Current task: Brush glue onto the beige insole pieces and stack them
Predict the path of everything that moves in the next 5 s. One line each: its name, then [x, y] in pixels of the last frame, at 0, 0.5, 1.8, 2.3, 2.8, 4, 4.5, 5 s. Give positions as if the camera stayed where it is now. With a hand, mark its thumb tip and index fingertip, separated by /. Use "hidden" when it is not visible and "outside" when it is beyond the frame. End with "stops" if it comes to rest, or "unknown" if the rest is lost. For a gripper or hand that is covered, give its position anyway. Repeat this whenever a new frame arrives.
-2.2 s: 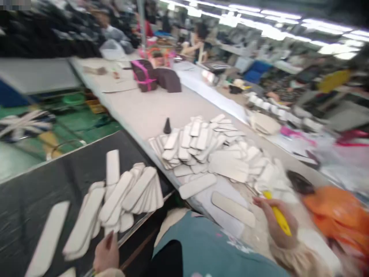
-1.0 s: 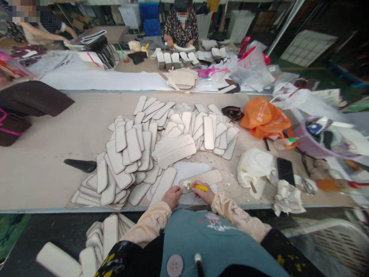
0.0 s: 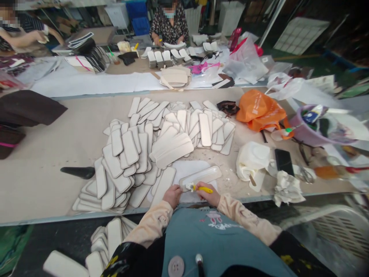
yellow-handled glue brush: [202, 189] [219, 182] [298, 194] [302, 194] [280, 184] [224, 166] [224, 164] [227, 167]
thin pale insole insert: hidden hidden [175, 151] [177, 148] [182, 146] [203, 177] stops
left hand: [180, 192]/[184, 192] [181, 191]/[184, 192] [174, 165]/[172, 162] [173, 161]/[173, 157] [169, 160]/[172, 159] [181, 183]/[181, 183] stops
right hand: [198, 191]/[197, 191] [214, 184]/[213, 184] [289, 189]/[284, 186] [289, 189]/[287, 188] [264, 180]/[265, 176] [220, 166]/[219, 167] [219, 164]/[219, 165] [222, 168]/[224, 167]

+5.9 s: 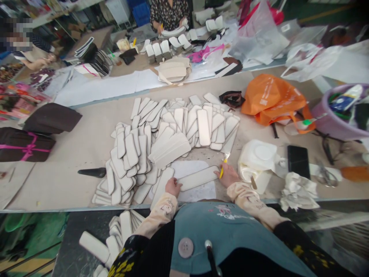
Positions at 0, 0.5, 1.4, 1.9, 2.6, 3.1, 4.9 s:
yellow-handled glue brush: [223, 167] [222, 168] [266, 186] [258, 184] hidden hidden hidden
beige insole piece with dark edge: [198, 178] [198, 179] [198, 179] [199, 179] [215, 190] [213, 179] [199, 208]
thin pale insole insert: [198, 178] [198, 178] [198, 178] [199, 178] [214, 188] [212, 177] hidden
left hand: [180, 184]/[177, 181] [180, 184]/[177, 182] [181, 184]/[179, 183] [182, 183]/[180, 182] [181, 167]/[174, 157] [166, 154]/[173, 150] unknown
right hand: [217, 171]/[220, 167] [216, 171]/[220, 168] [256, 180]/[254, 184] [250, 182]/[249, 184] [246, 194]/[235, 167] [249, 190]/[238, 190] [263, 214]/[248, 208]

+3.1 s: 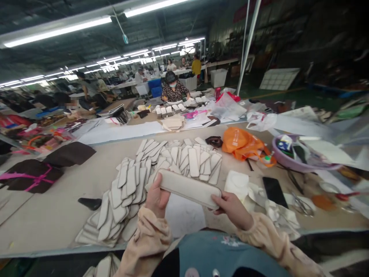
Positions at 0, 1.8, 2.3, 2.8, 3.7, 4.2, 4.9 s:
beige insole piece with dark edge: [189, 189] [179, 211] [180, 192] [193, 198] [201, 203] [191, 201] [177, 200]
thin pale insole insert: [189, 189] hidden [180, 192] [193, 198] [201, 203] [191, 201] [177, 200]
right hand: [210, 195]/[208, 200] [218, 210]/[208, 205] [208, 199]/[208, 202] [220, 201]/[220, 206] [226, 205]/[224, 212] [212, 204]/[214, 212] [193, 203]/[198, 211]

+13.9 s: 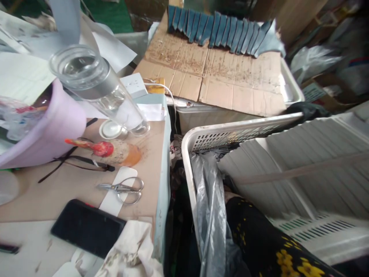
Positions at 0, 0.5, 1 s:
tied bundle of white inserts: [300, 169] [300, 169] [286, 164]

